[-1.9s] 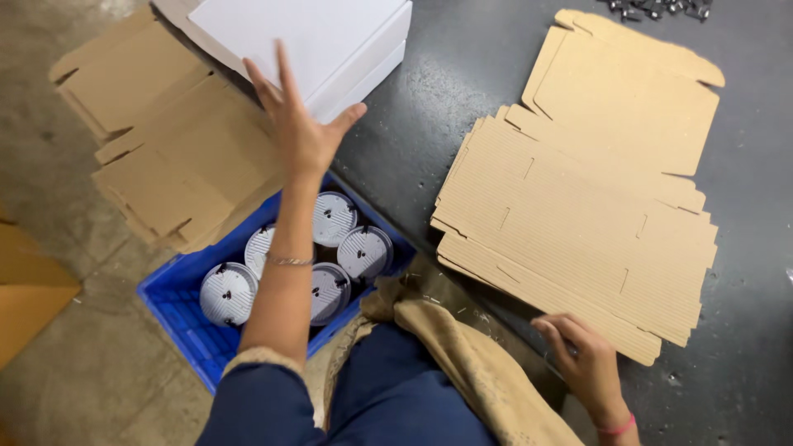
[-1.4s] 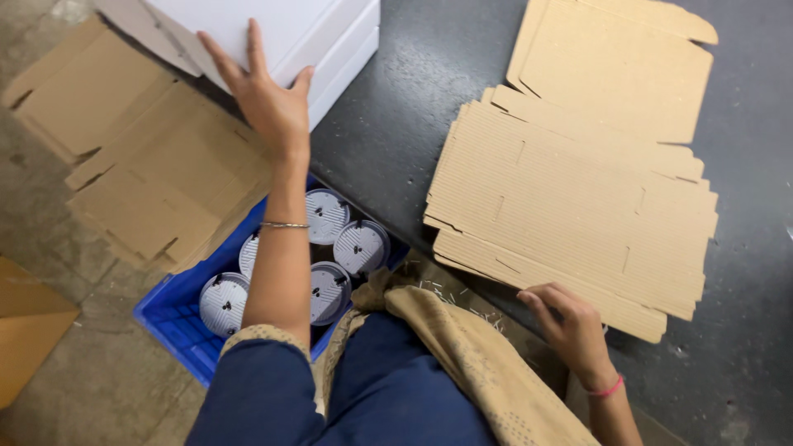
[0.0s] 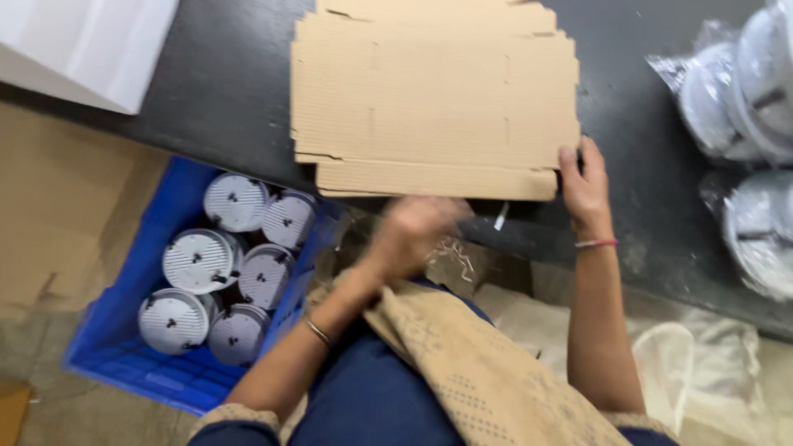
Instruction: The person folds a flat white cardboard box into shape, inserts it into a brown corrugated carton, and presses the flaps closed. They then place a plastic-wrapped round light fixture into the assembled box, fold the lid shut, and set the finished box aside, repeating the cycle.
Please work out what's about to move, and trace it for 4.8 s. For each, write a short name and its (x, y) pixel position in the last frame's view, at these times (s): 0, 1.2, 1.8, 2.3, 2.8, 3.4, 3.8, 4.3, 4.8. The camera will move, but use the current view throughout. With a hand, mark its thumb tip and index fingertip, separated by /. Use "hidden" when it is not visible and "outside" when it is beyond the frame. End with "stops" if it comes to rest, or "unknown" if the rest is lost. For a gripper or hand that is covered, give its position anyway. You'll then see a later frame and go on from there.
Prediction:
foldable white and brown cardboard box: (437, 93) (454, 90) (437, 103) (443, 103) (432, 107) (436, 101) (425, 94) stops
left hand: (448, 241)/(459, 213) (321, 153)/(328, 134) (437, 165)/(411, 116) outside/(367, 13) (407, 49)/(393, 14) outside (256, 88)/(271, 91) (382, 182)/(382, 149) (305, 88)/(318, 74)
right hand: (563, 147)/(568, 136) (588, 148)/(584, 126) (438, 146)/(459, 117) (519, 25)/(503, 30) (463, 58)/(493, 31) outside/(497, 32) (603, 123)/(559, 124) (435, 222)/(443, 192) (457, 169)/(442, 158)

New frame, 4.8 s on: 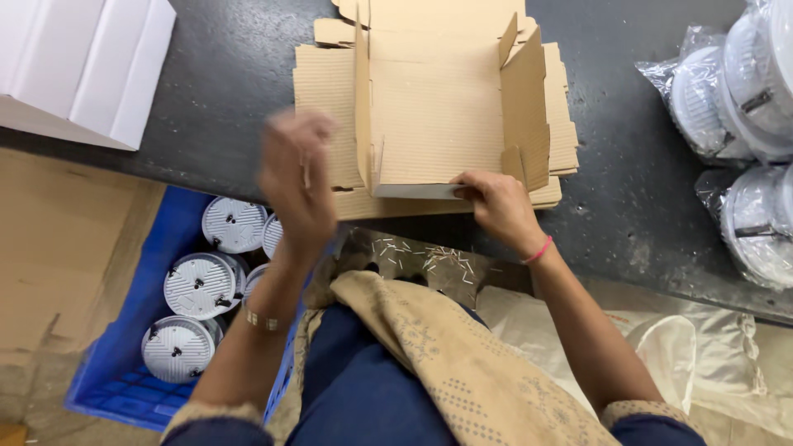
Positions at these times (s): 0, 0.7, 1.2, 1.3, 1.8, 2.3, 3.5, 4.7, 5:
foldable white and brown cardboard box: (440, 121) (434, 128) (441, 124) (444, 123) (452, 116) (491, 86) (422, 89) (421, 86) (419, 93)
left hand: (326, 135)/(337, 119) (334, 18)/(376, 41) (380, 68)/(350, 37) (390, 72)/(357, 49) (378, 89)/(349, 63) (472, 163)/(457, 128) (471, 180)/(446, 163) (450, 165)/(436, 154) (455, 160)/(438, 161)
right hand: (469, 193)/(455, 183) (461, 199)/(446, 187) (433, 204)/(392, 188) (434, 204)/(407, 191) (400, 196)/(412, 162) (485, 165)/(488, 152) (532, 114)/(508, 106) (478, 164)/(476, 129) (462, 166)/(474, 142)

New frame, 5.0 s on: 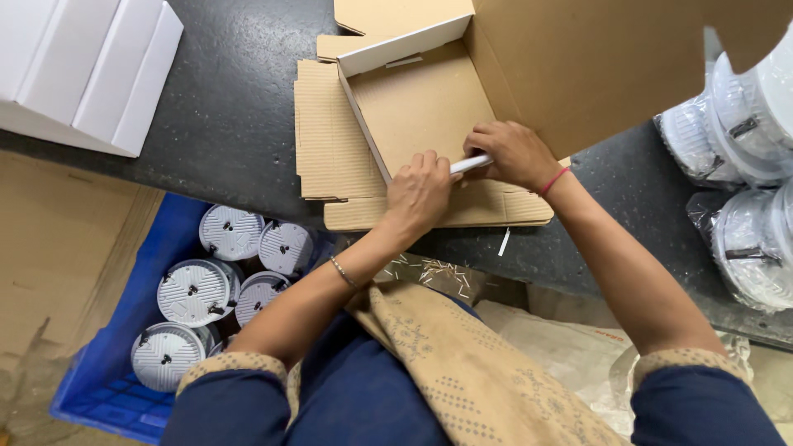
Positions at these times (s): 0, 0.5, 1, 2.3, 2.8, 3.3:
foldable white and brown cardboard box: (421, 109) (472, 142) (467, 145) (437, 131) stops
plastic-wrapped round light fixture: (768, 99) (768, 99) (768, 99) (594, 91) (433, 132) (433, 132)
left hand: (456, 175)/(439, 175) (478, 170)/(470, 123) (401, 157)/(388, 124) (346, 144)/(329, 120) (365, 41)/outside outside
right hand: (463, 181)/(475, 158) (534, 123)/(512, 97) (422, 139)/(422, 125) (672, 84)/(687, 67) (528, 86)/(545, 65) (551, 17)/outside

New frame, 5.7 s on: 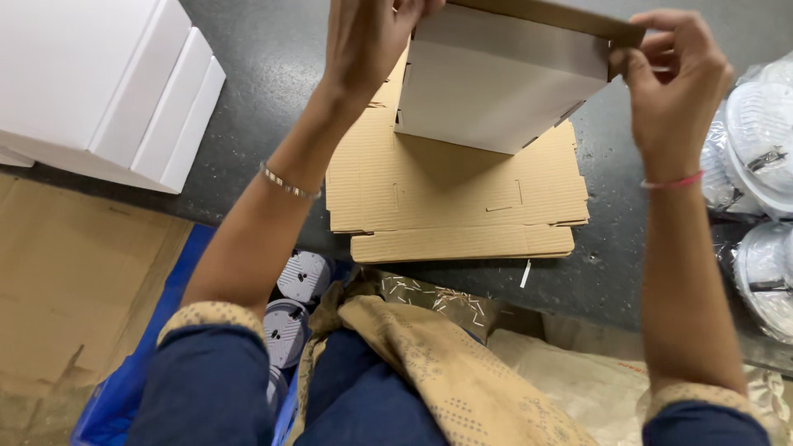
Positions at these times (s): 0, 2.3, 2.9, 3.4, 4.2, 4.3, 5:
foldable white and brown cardboard box: (496, 77) (498, 120) (413, 142) (77, 22) (46, 80) stops
foldable white and brown cardboard box: (456, 180) (456, 180) (456, 180) (456, 180) (456, 180) (437, 159) (450, 165)
stack of flat cardboard blanks: (456, 186) (456, 186) (456, 186) (456, 186) (456, 186) (440, 166) (448, 172)
left hand: (433, 5)/(419, 6) (462, 221)/(461, 189) (338, 186)/(324, 167) (174, 105)/(26, 75) (116, 112)/outside (169, 151)/(106, 132) (344, 184)/(322, 146)
right hand: (614, 42)/(626, 29) (572, 77)/(573, 54) (483, 160)/(463, 148) (170, 36)/(209, 48) (287, 10)/(301, 24) (383, 32)/(386, 39) (501, 239)/(503, 202)

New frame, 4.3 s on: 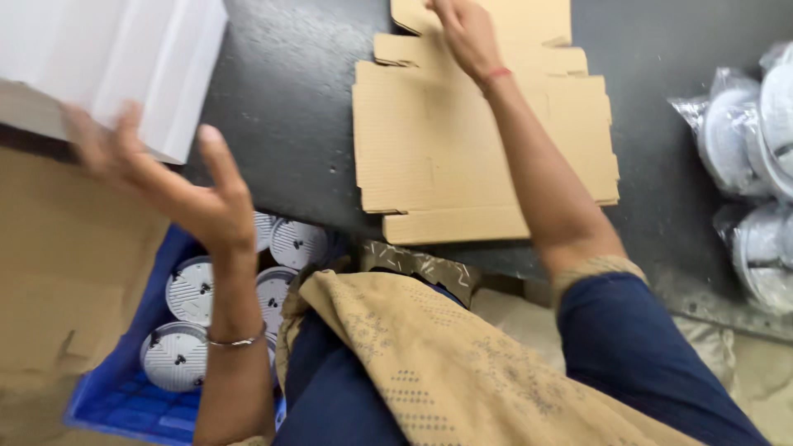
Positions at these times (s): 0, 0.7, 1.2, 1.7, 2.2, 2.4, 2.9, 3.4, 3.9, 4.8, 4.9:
foldable white and brown cardboard box: (483, 142) (560, 179) (577, 178) (567, 173) (586, 166) (552, 150) (540, 154) (542, 151) (519, 158) (546, 163) (546, 163)
stack of flat cardboard blanks: (483, 149) (552, 184) (538, 167) (534, 165) (530, 159) stops
left hand: (207, 137)/(136, 116) (375, 163)/(355, 121) (388, 145)/(375, 107) (404, 146)/(371, 119) (409, 135)/(366, 102) (414, 151)/(404, 131) (530, 203)/(515, 159) (477, 50)/(457, 60) (508, 101)/(504, 73) (386, 130)/(394, 134) (393, 191)/(397, 196)
right hand: outside (544, 228)/(547, 190) (557, 320)/(546, 308) (613, 180)/(633, 174) (647, 189)/(654, 169) (623, 198)/(628, 169) (532, 179)/(530, 160) (602, 80)/(592, 102) (551, 121)/(571, 105) (680, 200)/(638, 199) (605, 221)/(582, 215)

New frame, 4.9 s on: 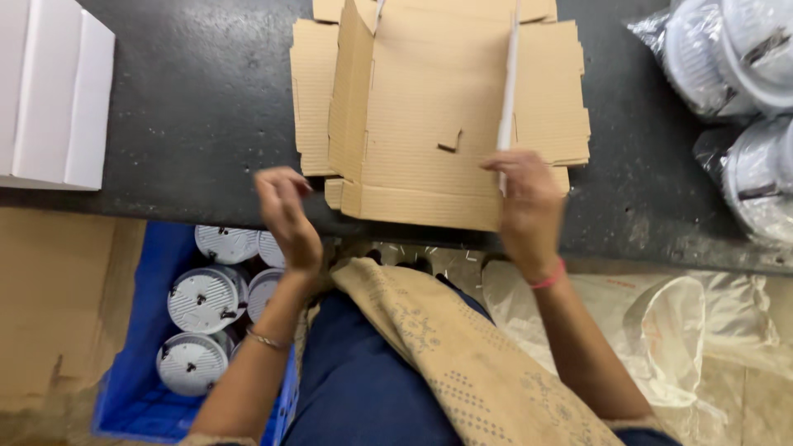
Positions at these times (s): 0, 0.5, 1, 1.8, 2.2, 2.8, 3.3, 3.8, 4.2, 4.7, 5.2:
foldable white and brown cardboard box: (434, 111) (440, 114) (443, 114) (449, 109) (451, 97) (446, 118) (456, 120) (460, 107) (501, 82) (475, 109) (422, 76)
left hand: (281, 175)/(296, 179) (385, 211)/(372, 192) (393, 213)/(381, 180) (295, 129)/(310, 110) outside (336, 16)/(350, 5) (401, 71)/(366, 35) (389, 79)/(354, 58) (472, 159)/(458, 113) (393, 88)/(409, 62) (475, 163)/(436, 149)
right hand: (507, 167)/(490, 166) (424, 154)/(453, 116) (469, 239)/(488, 207) (485, 185)/(468, 176) (490, 184)/(474, 171) (481, 197)/(448, 175) (442, 203)/(433, 193) (420, 174)/(424, 145) (484, 163)/(486, 150) (443, 189)/(448, 160) (543, 121)/(523, 89)

